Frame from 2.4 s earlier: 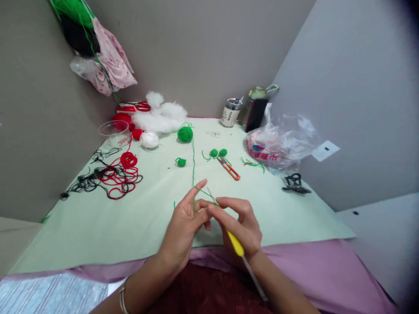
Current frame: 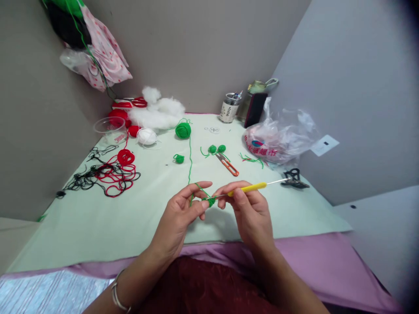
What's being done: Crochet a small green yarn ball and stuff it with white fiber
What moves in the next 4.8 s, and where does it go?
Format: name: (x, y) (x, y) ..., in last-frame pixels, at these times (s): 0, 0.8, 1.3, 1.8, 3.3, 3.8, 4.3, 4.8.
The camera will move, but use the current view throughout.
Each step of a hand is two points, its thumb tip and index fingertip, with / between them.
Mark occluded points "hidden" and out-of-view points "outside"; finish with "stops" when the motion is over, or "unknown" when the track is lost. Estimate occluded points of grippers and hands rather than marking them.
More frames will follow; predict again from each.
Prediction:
yellow-handled crochet hook: (249, 188) (256, 194) (251, 201) (253, 195) (254, 198) (247, 215) (250, 195) (256, 207)
right hand: (234, 188)/(223, 192) (236, 192)/(223, 196) (228, 194)/(218, 196) (233, 193)/(222, 195) (234, 194)/(224, 196) (219, 204)/(210, 198) (227, 192)/(218, 193) (229, 202)/(216, 201)

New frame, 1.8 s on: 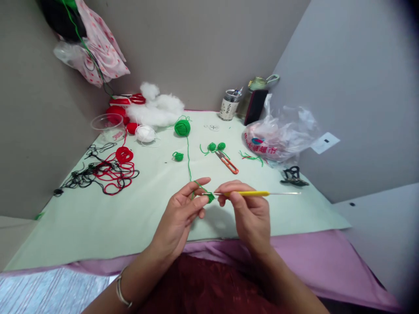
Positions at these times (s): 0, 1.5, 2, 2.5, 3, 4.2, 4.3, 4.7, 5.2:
yellow-handled crochet hook: (253, 194) (254, 196) (247, 214) (250, 194) (256, 206) (260, 202) (261, 199) (259, 205) (248, 227)
right hand: (233, 191)/(221, 193) (233, 192)/(224, 194) (218, 202)/(209, 196) (227, 190)/(217, 191) (228, 201)/(215, 199) (236, 196)/(222, 195) (241, 194)/(225, 193) (232, 200)/(220, 199) (221, 210)/(210, 206)

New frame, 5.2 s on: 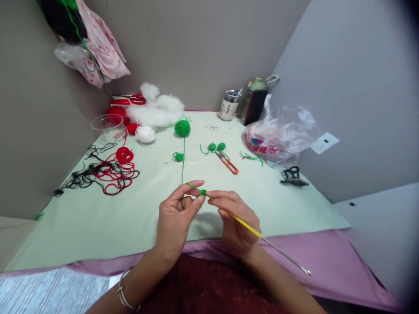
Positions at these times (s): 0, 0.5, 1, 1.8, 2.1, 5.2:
yellow-handled crochet hook: (247, 226) (250, 216) (248, 197) (204, 186) (191, 187) (186, 197)
small green crochet piece in progress: (202, 193) (203, 195) (208, 199) (184, 191) (173, 184) (172, 183)
left hand: (205, 195)/(203, 182) (208, 194)/(206, 178) (216, 199)/(211, 176) (191, 182)/(186, 187) (178, 184)/(176, 183) unknown
right hand: (220, 210)/(209, 205) (222, 204)/(213, 198) (226, 194)/(215, 196) (205, 194)/(196, 192) (206, 199)/(200, 195) unknown

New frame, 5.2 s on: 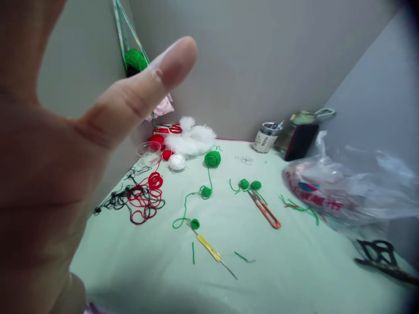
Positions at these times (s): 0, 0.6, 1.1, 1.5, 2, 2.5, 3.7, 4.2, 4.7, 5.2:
yellow-handled crochet hook: (209, 248) (209, 248) (209, 248) (205, 239) (217, 246) (252, 256) outside (415, 312) outside outside
small green crochet piece in progress: (195, 224) (195, 224) (195, 224) (194, 222) (200, 241) (219, 258) (294, 290) (342, 260) (234, 284) (248, 259)

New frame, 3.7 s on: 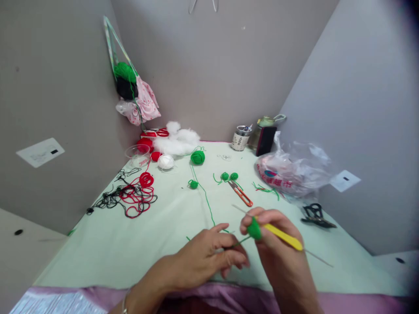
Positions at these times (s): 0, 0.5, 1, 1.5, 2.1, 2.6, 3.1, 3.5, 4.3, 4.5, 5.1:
yellow-handled crochet hook: (282, 235) (310, 223) (248, 258) (254, 246) (230, 219) (227, 228) (224, 225) (236, 230) (236, 222) (240, 227) (241, 228)
small green crochet piece in progress: (254, 229) (283, 209) (217, 237) (227, 222) (204, 217) (202, 220) (199, 217) (211, 221) (215, 221) (217, 224) (217, 227)
left hand: (242, 250)/(242, 257) (143, 173)/(140, 174) (185, 180)/(201, 194) (231, 225)/(223, 197) (206, 207)/(199, 208) (204, 210)/(198, 212) (199, 207)/(194, 207) (214, 217)/(210, 212) (218, 220)/(217, 208) (216, 222)/(217, 208) (216, 223)/(217, 208)
right hand: (256, 225)/(260, 224) (283, 206)/(289, 205) (226, 233)/(225, 237) (232, 226)/(231, 225) (271, 215)/(256, 183) unknown

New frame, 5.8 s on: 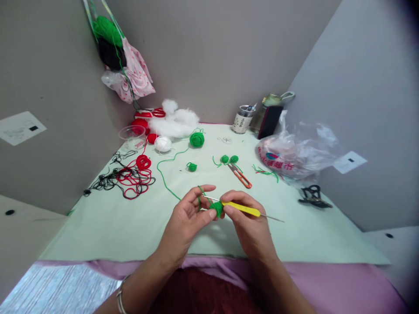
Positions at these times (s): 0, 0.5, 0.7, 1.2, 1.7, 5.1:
yellow-handled crochet hook: (242, 208) (234, 224) (239, 215) (244, 209) (243, 215) (263, 210)
small green crochet piece in progress: (217, 209) (205, 207) (210, 199) (211, 202) (214, 202) (239, 215)
left hand: (219, 207)/(215, 188) (212, 211)/(206, 183) (218, 212)/(208, 184) (212, 200)/(209, 182) (217, 205)/(208, 184) (166, 291)/(183, 306)
right hand: (222, 206)/(221, 201) (212, 214)/(208, 211) (217, 209)/(213, 207) (229, 203)/(222, 202) (216, 205)/(219, 205) (242, 207)/(244, 206)

